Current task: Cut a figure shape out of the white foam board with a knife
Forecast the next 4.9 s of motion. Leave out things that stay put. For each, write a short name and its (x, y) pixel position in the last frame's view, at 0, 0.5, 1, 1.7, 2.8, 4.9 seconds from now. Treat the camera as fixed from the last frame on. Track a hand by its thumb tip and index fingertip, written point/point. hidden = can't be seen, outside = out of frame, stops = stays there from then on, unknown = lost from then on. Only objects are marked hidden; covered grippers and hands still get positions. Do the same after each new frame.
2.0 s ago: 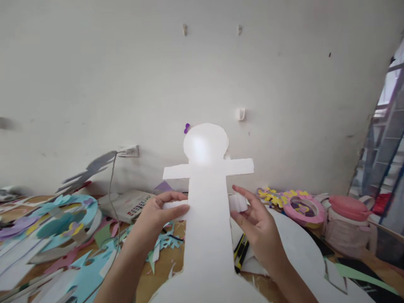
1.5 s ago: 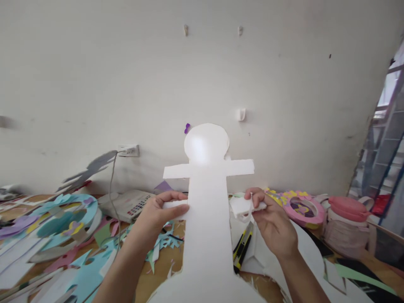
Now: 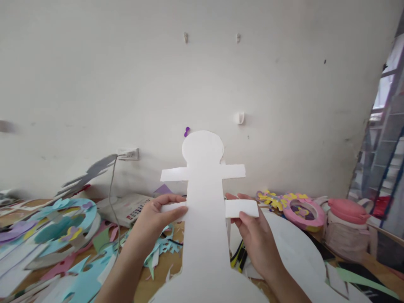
large white foam board figure: (206, 231) (210, 232) (212, 237) (201, 261) (201, 261) (198, 257)
wider white foam strip: (241, 208) (243, 207) (241, 206) (229, 210) (211, 213) (213, 232)
narrow white foam strip: (174, 208) (178, 208) (184, 207) hidden hidden hidden
left hand: (188, 206)/(183, 203) (193, 207)/(183, 200) (200, 207)/(188, 202) (190, 208)/(196, 208) (210, 206)/(207, 223) (198, 225)/(190, 231)
right hand: (240, 208)/(237, 197) (233, 207)/(233, 200) (228, 209)/(233, 204) (224, 213)/(225, 210) (242, 217)/(236, 219) (211, 236)/(212, 232)

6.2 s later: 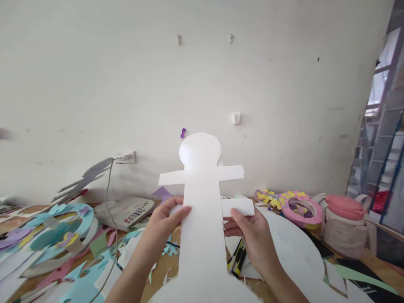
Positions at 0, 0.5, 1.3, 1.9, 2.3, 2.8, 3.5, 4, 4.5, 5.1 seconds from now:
large white foam board figure: (202, 232) (203, 233) (203, 235) (202, 235) (203, 235) (204, 236) (209, 235) stops
left hand: (194, 205)/(187, 208) (194, 205)/(186, 207) (195, 206)/(189, 210) (195, 207)/(187, 210) (196, 207)/(189, 210) (195, 205)/(190, 210) (186, 213)/(183, 213) (185, 214)/(182, 214) (186, 214)/(182, 214) (195, 214)/(183, 210)
right hand: (229, 206)/(229, 208) (228, 208)/(229, 211) (222, 212)/(221, 214) (219, 213)/(218, 215) (220, 214)/(220, 215) (221, 213)/(221, 214) (225, 213)/(227, 216) (225, 212)/(228, 217) (224, 213)/(226, 217) (223, 212)/(225, 215)

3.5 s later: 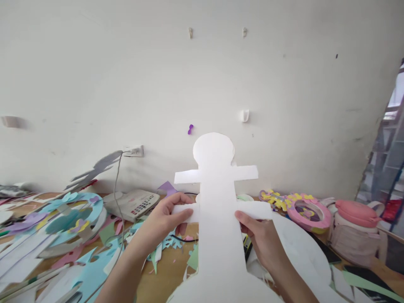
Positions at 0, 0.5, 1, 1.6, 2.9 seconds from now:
narrow white foam strip: (186, 212) (185, 212) (186, 213) (188, 210) (195, 211)
left hand: (195, 209)/(192, 209) (194, 210)/(190, 210) (195, 210)/(191, 210) (204, 210)/(191, 206) (209, 212)/(196, 208)

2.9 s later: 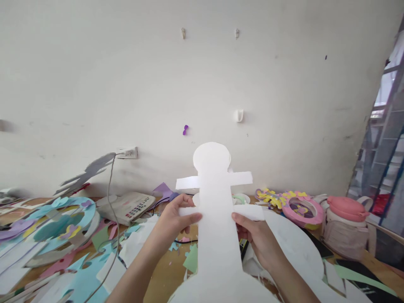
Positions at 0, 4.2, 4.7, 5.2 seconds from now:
large white foam board figure: (217, 238) (249, 268) (243, 262) (223, 243)
narrow white foam strip: (189, 212) (218, 236) (213, 231) (195, 215)
left hand: (204, 212)/(190, 209) (231, 248)/(216, 232) (228, 240)/(210, 227) (210, 219)/(194, 212)

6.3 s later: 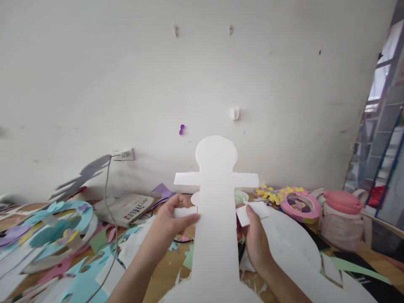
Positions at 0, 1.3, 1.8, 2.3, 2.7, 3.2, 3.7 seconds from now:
large white foam board figure: (217, 236) (218, 237) (207, 249) (200, 261) (200, 261) (200, 261) (186, 256)
wider white foam strip: (252, 213) (254, 217) (230, 220) (225, 222) (220, 231) (217, 235) (216, 237)
narrow white foam strip: (186, 212) (188, 213) (188, 221) (180, 237) (182, 243) (183, 256) (173, 243)
left hand: (201, 213)/(184, 209) (201, 214)/(186, 209) (198, 221)/(190, 220) (184, 239)/(182, 242) (181, 236)/(181, 239) (184, 237)/(186, 243) (179, 228)/(177, 230)
right hand: (244, 203)/(235, 220) (247, 204)/(236, 208) (219, 215)/(222, 234) (222, 226)/(222, 238) (220, 235)/(219, 235) (219, 231)/(220, 242) (219, 239)/(216, 232)

